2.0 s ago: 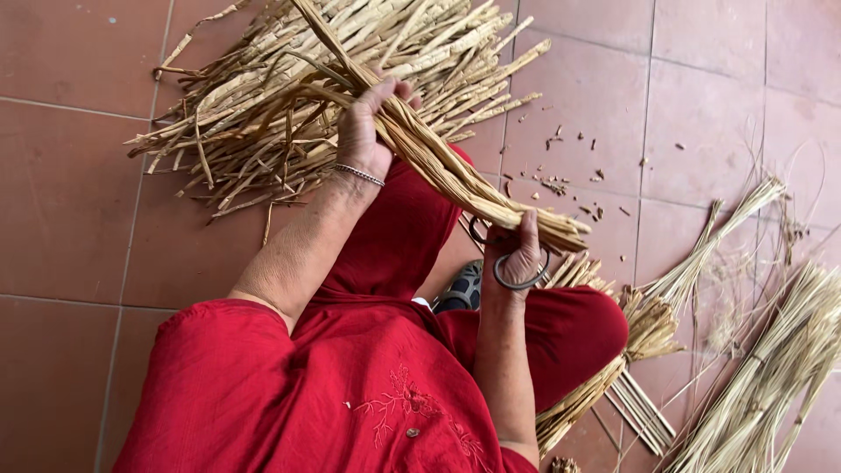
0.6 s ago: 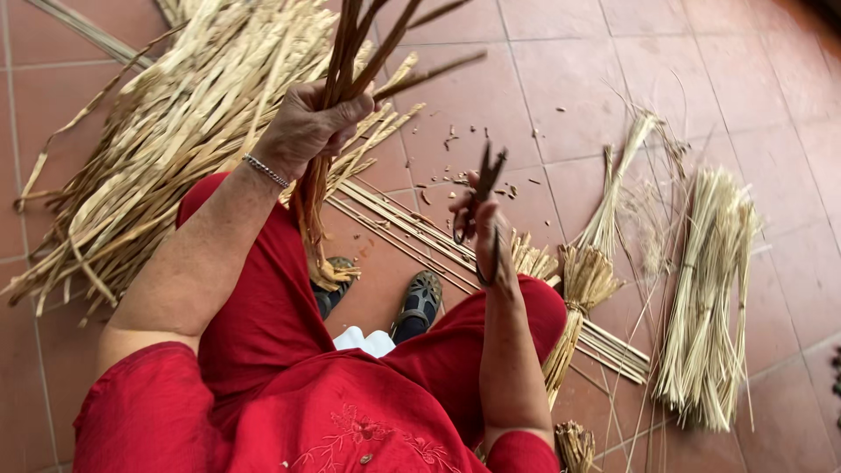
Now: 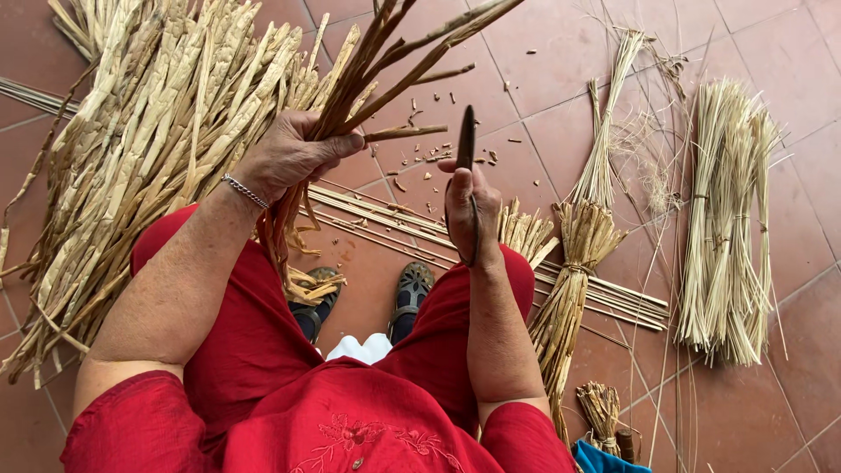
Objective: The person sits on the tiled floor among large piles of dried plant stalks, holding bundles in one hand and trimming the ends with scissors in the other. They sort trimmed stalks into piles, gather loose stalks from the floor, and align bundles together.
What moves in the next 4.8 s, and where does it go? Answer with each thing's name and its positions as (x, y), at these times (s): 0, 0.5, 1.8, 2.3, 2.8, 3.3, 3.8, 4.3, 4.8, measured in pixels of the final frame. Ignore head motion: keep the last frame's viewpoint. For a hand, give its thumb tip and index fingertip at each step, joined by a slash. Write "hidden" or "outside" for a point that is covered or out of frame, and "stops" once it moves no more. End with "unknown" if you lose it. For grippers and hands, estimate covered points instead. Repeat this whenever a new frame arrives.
black metal scissors: (465, 168) (461, 175) (461, 179) (468, 179) (462, 185) (465, 177) (458, 180) (458, 178) (532, 177)
bundle of dried stalks: (322, 138) (330, 156) (340, 170) (339, 167) (345, 175) (352, 176) (350, 172) (354, 174) (349, 185)
left hand: (357, 142)/(357, 147) (364, 168)/(371, 163) (373, 181)/(363, 168) (369, 177)/(360, 165) (373, 189)/(370, 167) (372, 179)/(380, 158) (367, 171)/(380, 146) (371, 176)/(384, 152) (364, 198)/(368, 168)
right hand: (460, 169)/(446, 161) (449, 177)/(449, 156) (445, 187)/(457, 157) (459, 188)/(456, 171) (447, 185)/(457, 162) (456, 183)/(448, 178) (452, 184)/(446, 177) (456, 185)/(445, 185) (551, 175)/(509, 162)

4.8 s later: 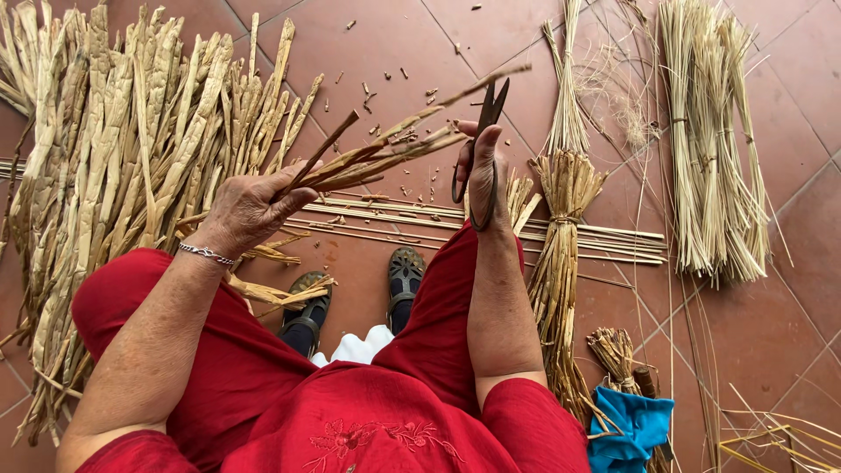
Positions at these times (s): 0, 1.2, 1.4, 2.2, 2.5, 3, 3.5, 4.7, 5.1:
black metal scissors: (482, 138) (437, 143) (434, 146) (412, 159) (364, 163) (335, 177) (324, 174) (315, 180) (335, 171)
bundle of dried stalks: (296, 187) (258, 168) (256, 168) (232, 144) (247, 143) (246, 146) (271, 152) (263, 156) (260, 156)
left hand: (313, 197)/(313, 165) (285, 175)/(288, 170) (284, 172)/(287, 169) (255, 149)/(259, 136) (259, 137)/(265, 138) (247, 127)/(253, 117) (275, 142)/(283, 140) (273, 149)/(278, 157) (268, 142)/(276, 153)
right hand: (498, 132)/(458, 128) (436, 149)/(415, 130) (437, 149)/(415, 135) (385, 166)/(385, 155) (346, 172)/(340, 160) (329, 185)/(321, 171) (316, 183)/(316, 185) (305, 195)/(303, 179) (333, 181)/(321, 187)

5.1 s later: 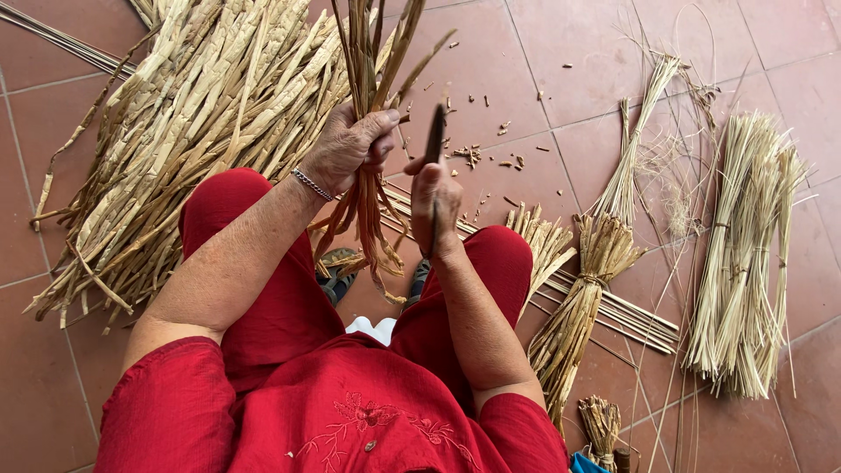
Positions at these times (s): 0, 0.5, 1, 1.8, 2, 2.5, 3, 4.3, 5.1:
black metal scissors: (434, 158) (417, 164) (478, 177) (505, 394) (484, 392) (476, 425) (575, 382) (504, 203) (438, 171)
bundle of dried stalks: (365, 125) (384, 128) (457, 150) (517, 342) (500, 331) (498, 304) (498, 304) hidden hidden
bundle of dried stalks: hidden hidden hidden hidden hidden hidden hidden (322, 164) (378, 162)
left hand: (393, 112)/(394, 124) (390, 94)/(410, 90) (421, 135)/(411, 79) (387, 130)/(387, 119) (403, 151)/(403, 142) (393, 173)/(390, 165) (314, 180)/(295, 148) (334, 178)/(313, 169) (368, 207)/(368, 204)
right hand: (433, 165)/(411, 168) (374, 181)/(385, 150) (470, 152)/(467, 147) (536, 387)/(532, 369) (516, 381)/(511, 362) (501, 392)/(478, 385) (591, 383)/(565, 373) (504, 200)/(490, 196) (431, 159)/(416, 151)

